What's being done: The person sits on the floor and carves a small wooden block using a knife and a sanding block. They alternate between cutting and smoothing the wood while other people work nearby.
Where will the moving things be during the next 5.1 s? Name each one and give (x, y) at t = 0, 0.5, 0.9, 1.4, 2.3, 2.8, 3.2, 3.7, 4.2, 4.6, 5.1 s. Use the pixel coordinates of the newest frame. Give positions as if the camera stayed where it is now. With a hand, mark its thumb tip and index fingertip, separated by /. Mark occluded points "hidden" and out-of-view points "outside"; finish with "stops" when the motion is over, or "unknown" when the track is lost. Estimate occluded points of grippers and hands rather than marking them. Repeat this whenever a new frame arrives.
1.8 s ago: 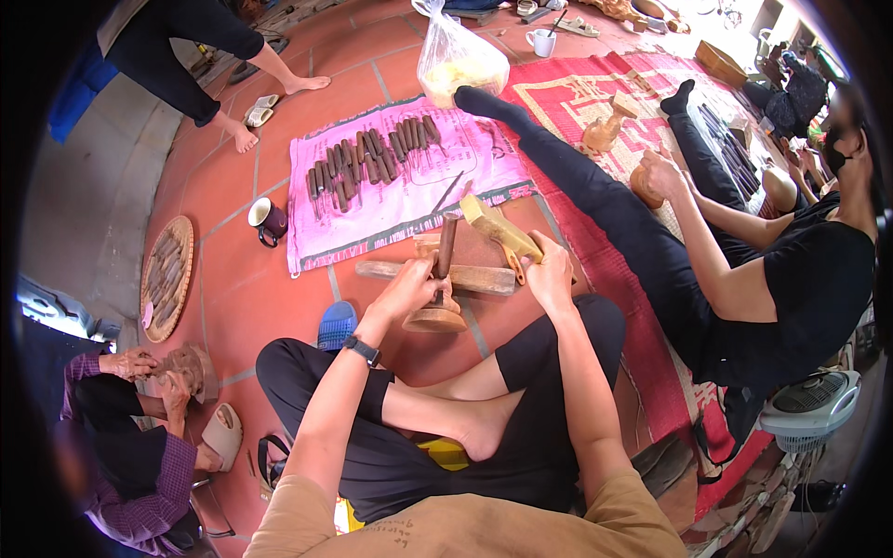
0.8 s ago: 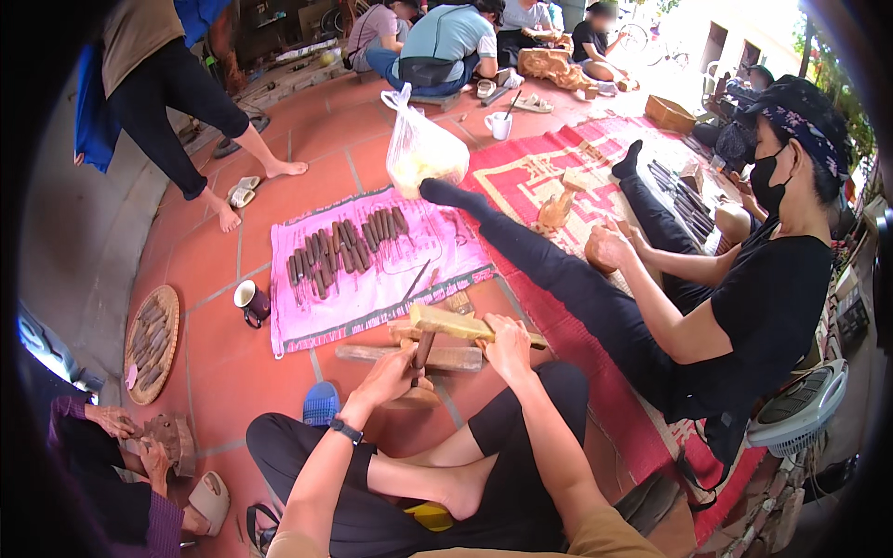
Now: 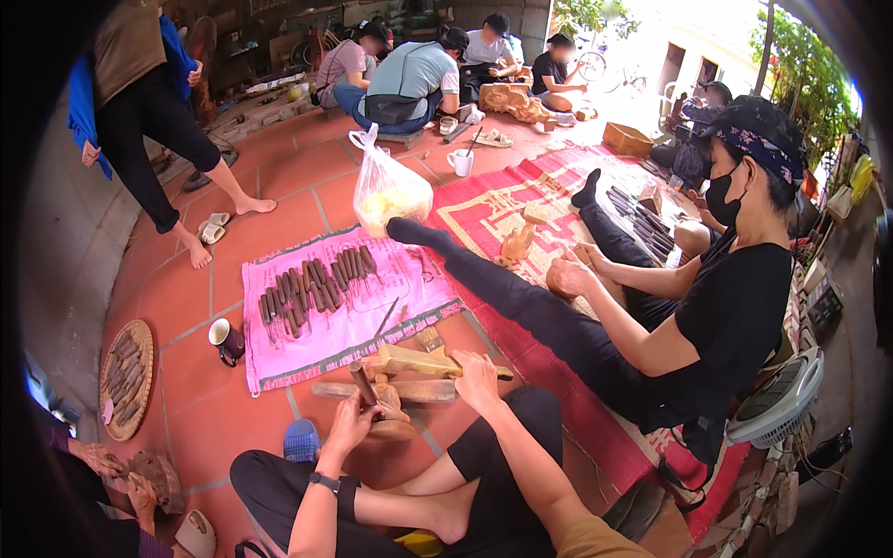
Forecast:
pale wooden mallet: (433, 363) (437, 349) (426, 367) (434, 360) (429, 362) (398, 340) (402, 356) (409, 338) (405, 355) stops
chisel with dark wooden handle: (366, 389) (371, 392) (380, 396) (334, 382) (361, 399) (373, 390) (374, 397) (370, 396) (363, 395) (378, 405) (374, 401)
left hand: (376, 408)/(373, 396) (380, 411)/(373, 394) (382, 412)/(377, 389) (358, 398)/(354, 394) (377, 412)/(370, 402) (380, 410)/(374, 390) (378, 412)/(373, 397) (381, 412)/(374, 400) stops
right hand: (453, 371)/(452, 359) (445, 365)/(449, 357) (456, 371)/(450, 358) (463, 369)/(456, 349) (464, 372)/(452, 359) (434, 337)/(422, 327) (438, 352)/(422, 340) (426, 352)/(427, 337) (436, 353)/(425, 341) stops

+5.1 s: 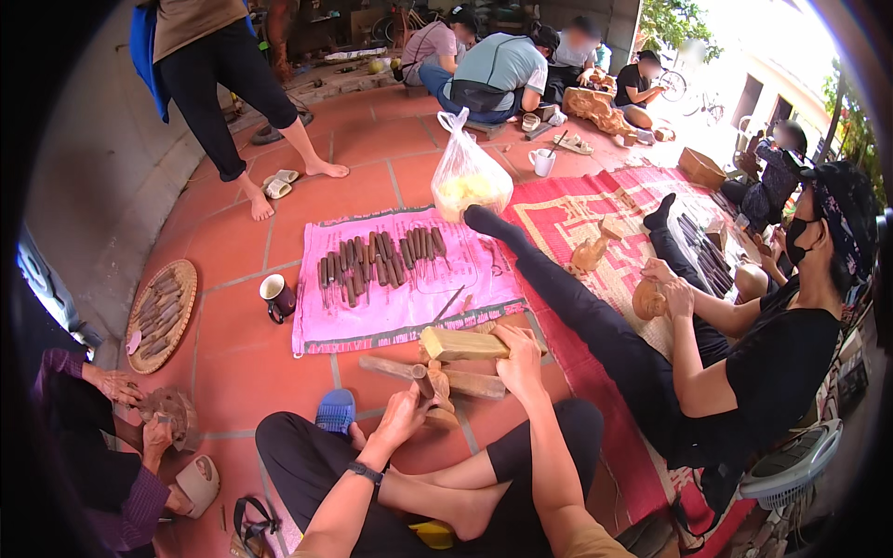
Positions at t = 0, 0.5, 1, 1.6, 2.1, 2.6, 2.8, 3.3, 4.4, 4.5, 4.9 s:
pale wooden mallet: (472, 345) (474, 353) (474, 350) (473, 352) (468, 352) (463, 354) (466, 350) (458, 358) (464, 348) (461, 350) (459, 359)

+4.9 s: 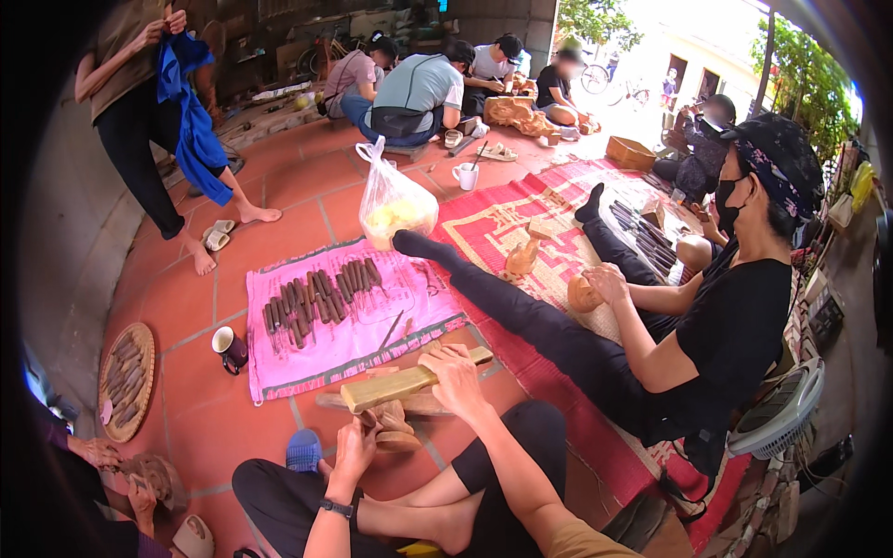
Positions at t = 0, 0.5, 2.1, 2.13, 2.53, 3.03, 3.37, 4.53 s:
pale wooden mallet: (402, 382) (413, 371) (448, 364) (447, 363) (448, 350) (432, 372) (438, 367) (414, 357)
chisel with dark wooden handle: (368, 421) (368, 421) (375, 393) (376, 393) (385, 395) (382, 396) (341, 388) (386, 398)
left hand: (377, 426)/(371, 418) (383, 427)/(377, 420) (384, 417)/(379, 398) (384, 417)/(380, 398) (389, 417)/(387, 403) (385, 413)/(385, 406) (363, 406)/(361, 400) (386, 420)/(383, 404)
right hand: (435, 374)/(423, 364) (443, 379)/(432, 361) (454, 378)/(452, 379) (454, 379)/(452, 379) (448, 373)/(448, 362) (464, 377)/(452, 364) (463, 382)/(459, 365) (445, 367)/(430, 348)

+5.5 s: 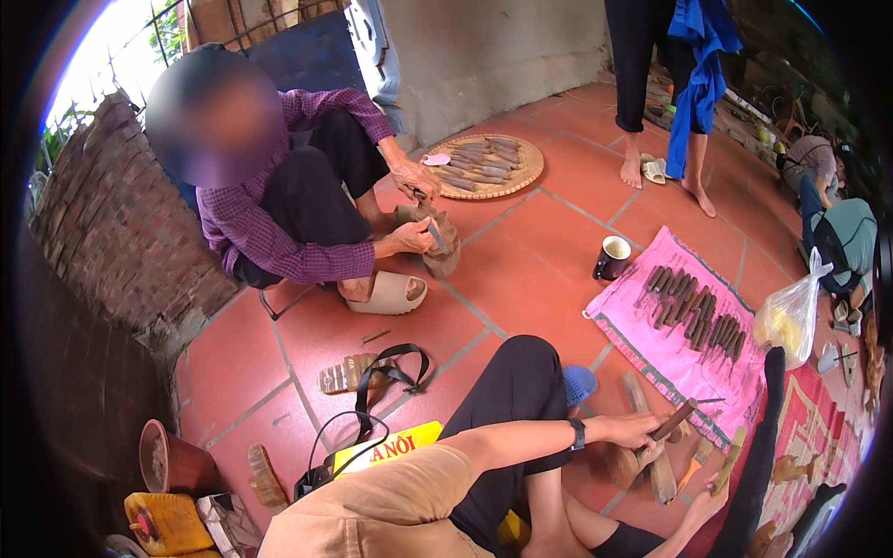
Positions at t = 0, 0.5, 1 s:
pale wooden mallet: (728, 463) (706, 458) (713, 457)
chisel with dark wooden handle: (671, 423) (669, 441) (662, 404)

